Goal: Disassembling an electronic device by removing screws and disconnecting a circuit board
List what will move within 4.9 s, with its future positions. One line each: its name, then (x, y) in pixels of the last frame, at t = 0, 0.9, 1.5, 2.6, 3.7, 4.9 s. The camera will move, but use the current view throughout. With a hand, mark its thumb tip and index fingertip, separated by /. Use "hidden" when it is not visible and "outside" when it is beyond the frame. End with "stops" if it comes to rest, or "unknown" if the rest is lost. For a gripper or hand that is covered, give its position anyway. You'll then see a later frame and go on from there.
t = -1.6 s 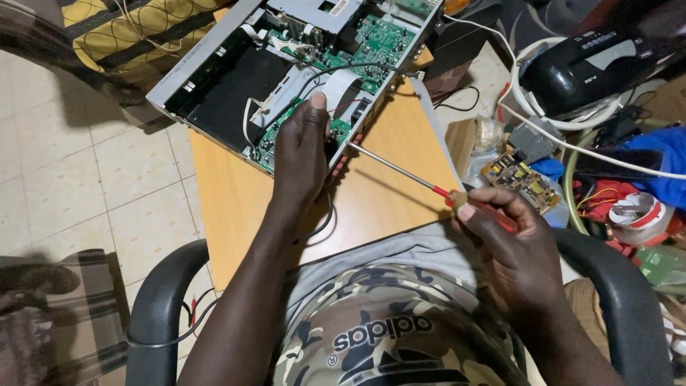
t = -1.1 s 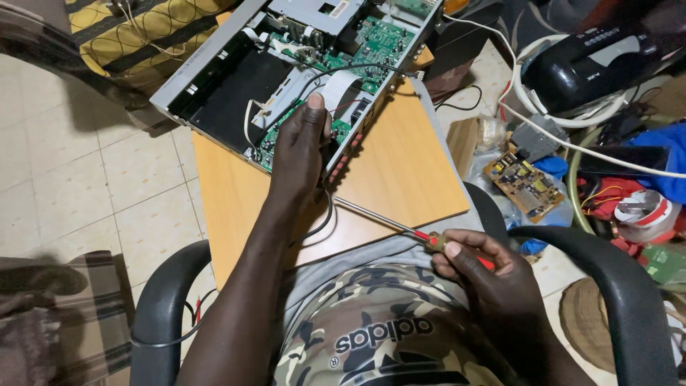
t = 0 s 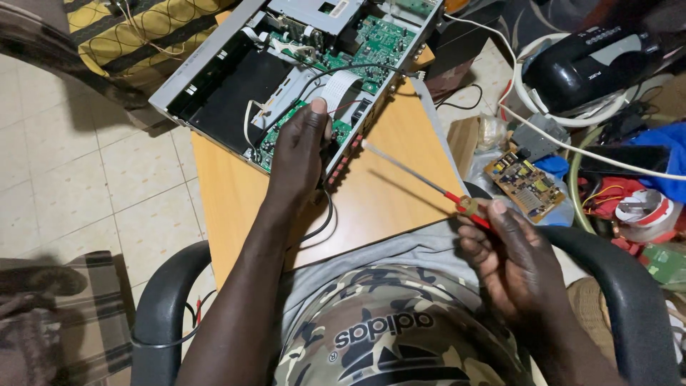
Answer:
red-handled screwdriver: (445, 194) (397, 156) (351, 84) (347, 100) (341, 113) (341, 113)
open silver DVD player chassis: (305, 77) (306, 82) (308, 89) (313, 109) (308, 112) (308, 112)
green circuit board with heatsink: (293, 146) (288, 150) (278, 157) (275, 181) (274, 188) (266, 188)
white ribbon cable: (339, 89) (338, 100) (330, 112) (324, 142) hidden (302, 138)
left hand: (318, 102)/(325, 138) (324, 122)/(331, 159) (319, 146)/(330, 170) (221, 121)/(240, 115) (217, 155)/(230, 161) (197, 135)/(190, 141)
right hand: (496, 207)/(477, 204) (388, 184)/(389, 191) (362, 116)/(367, 95) (361, 121)/(363, 100) (295, 147)/(298, 138) (259, 192)/(256, 161)

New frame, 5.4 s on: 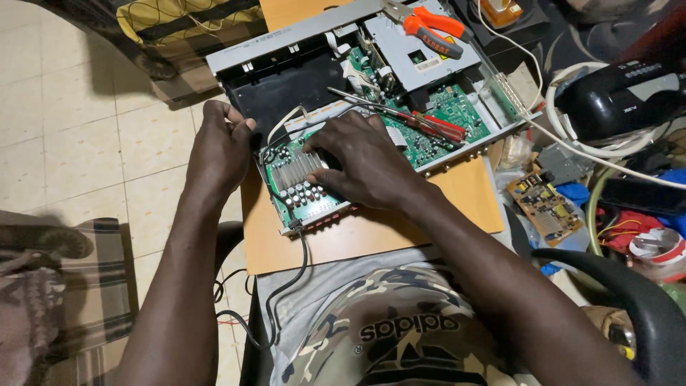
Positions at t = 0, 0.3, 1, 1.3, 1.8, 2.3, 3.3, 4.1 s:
white ribbon cable: (392, 134) (392, 134) (392, 134) (392, 134) (392, 134) (392, 134) (364, 146) (365, 146)
left hand: (248, 121)/(237, 121) (243, 119)/(236, 118) (257, 137)/(272, 146) (253, 141)/(269, 149) (255, 139)/(268, 151) (254, 136)/(265, 149) (256, 137)/(265, 150) (238, 90)/(252, 89)
right hand: (309, 181)/(308, 149) (302, 179)/(308, 152) (291, 150)/(286, 146) (277, 147)/(270, 135) (283, 149)/(284, 145) (281, 186)/(278, 165) (357, 126)/(348, 117) (357, 134)/(350, 127)

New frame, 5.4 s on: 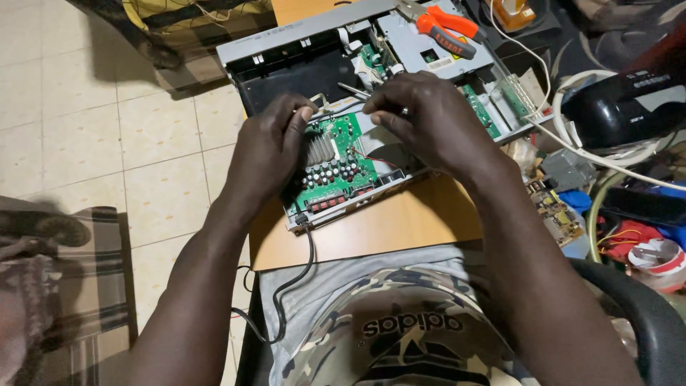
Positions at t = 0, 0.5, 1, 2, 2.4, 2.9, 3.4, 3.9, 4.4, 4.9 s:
thin red and black wire: (379, 161) (370, 160) (367, 157) (386, 150) (402, 147) (405, 144) (376, 158) stops
left hand: (307, 110)/(311, 113) (319, 139)/(331, 122) (319, 141)/(326, 126) (317, 140)/(327, 126) (313, 133)/(330, 118) (307, 126)/(327, 109) (312, 134)/(320, 119) (317, 139)/(316, 130) (322, 148)/(325, 145) (323, 148)/(323, 150)
right hand: (373, 117)/(368, 113) (358, 160)/(349, 151) (362, 153)/(348, 146) (385, 129)/(382, 119) (419, 133)/(420, 120) (430, 136)/(430, 125) (370, 125)/(364, 121) (352, 145)/(358, 144) (354, 139)/(370, 149) (352, 147)/(368, 155)

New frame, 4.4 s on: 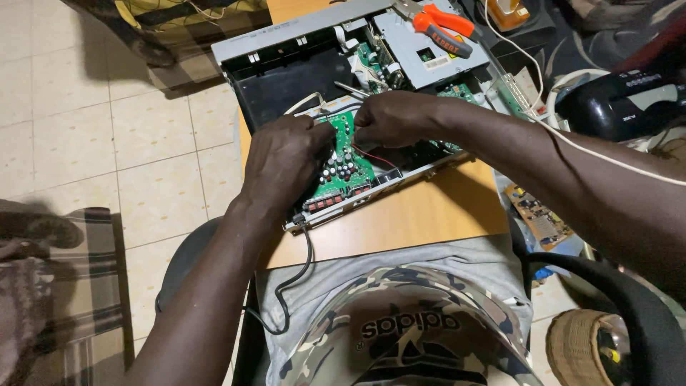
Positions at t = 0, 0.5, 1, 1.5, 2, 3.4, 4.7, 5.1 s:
green circuit board with heatsink: (324, 162) (323, 161) (323, 162) (323, 162) (323, 162) (317, 161) (331, 135) (328, 116)
left hand: (320, 146)/(323, 143) (321, 146)/(321, 148) (323, 144)/(319, 149) (321, 143)/(321, 146) (321, 144)/(323, 146) (253, 78)/(263, 64) (272, 98)/(265, 116) (274, 100)/(267, 108)
right hand: (352, 137)/(368, 147) (350, 145)/(366, 153) (352, 149)/(365, 153) (358, 146)/(369, 153) (357, 141)/(373, 151) (318, 169)/(316, 131) (325, 146)/(326, 112) (329, 129)/(336, 88)

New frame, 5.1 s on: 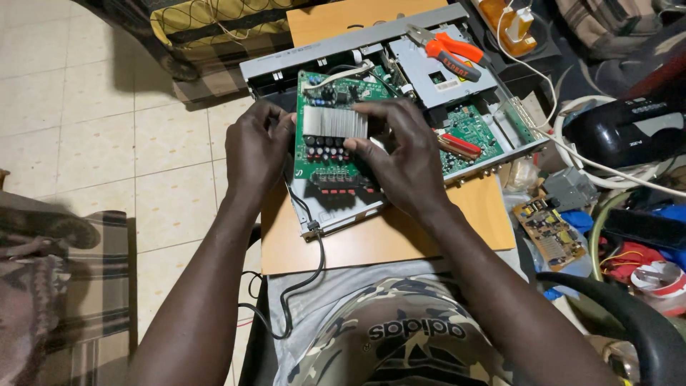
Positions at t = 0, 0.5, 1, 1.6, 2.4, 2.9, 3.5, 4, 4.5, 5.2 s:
open silver DVD player chassis: (388, 119) (388, 119) (388, 119) (388, 119) (385, 118) (389, 117) (389, 138) stops
green circuit board with heatsink: (345, 131) (392, 97) (418, 92) (443, 71) (464, 80) (469, 93) (429, 119) (423, 127) (420, 129) (358, 133)
thin red and black wire: hidden hidden hidden (379, 169) (379, 169) (376, 177) (372, 197) stops
left hand: (294, 115)/(287, 122) (303, 122)/(297, 121) (304, 128)/(302, 119) (298, 103)/(300, 110) (403, 211)/(382, 203) (377, 217)/(367, 217) (355, 174)/(354, 193) (319, 178)/(327, 174) (325, 166)/(339, 162) (298, 115)/(343, 140)
right hand: (346, 143)/(355, 107) (407, 82)/(389, 84) (418, 91)/(409, 85) (449, 94)/(447, 82) (468, 100)/(465, 88) (485, 107)/(479, 108) (444, 94)/(429, 96) (443, 108)/(424, 103) (440, 117)/(425, 108) (362, 137)/(363, 94)

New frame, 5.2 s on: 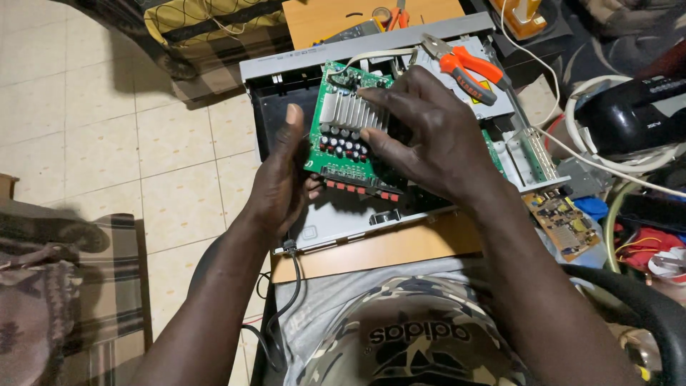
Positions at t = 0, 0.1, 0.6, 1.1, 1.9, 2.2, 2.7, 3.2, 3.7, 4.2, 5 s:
green circuit board with heatsink: (359, 129) (359, 127) (339, 108) (347, 109) (347, 110) (346, 111) (347, 114) (348, 115) (350, 125) (347, 135) (351, 133)
left hand: (294, 113)/(343, 136) (324, 124)/(354, 139) (306, 105)/(331, 131) (300, 122)/(316, 156) (315, 114)/(324, 149) (320, 115)/(329, 145) (329, 118)/(338, 138) (325, 131)/(333, 139) (291, 114)/(314, 118) (264, 104)/(295, 99) (289, 106)/(288, 106)
right hand: (364, 133)/(362, 87) (360, 128)/(358, 84) (405, 113)/(394, 103) (411, 132)/(405, 110) (409, 133)/(403, 110) (407, 131)/(400, 110) (408, 131)/(400, 108) (409, 130)/(400, 112) (411, 128)/(401, 111) (410, 126)/(398, 112) (409, 122)/(396, 109)

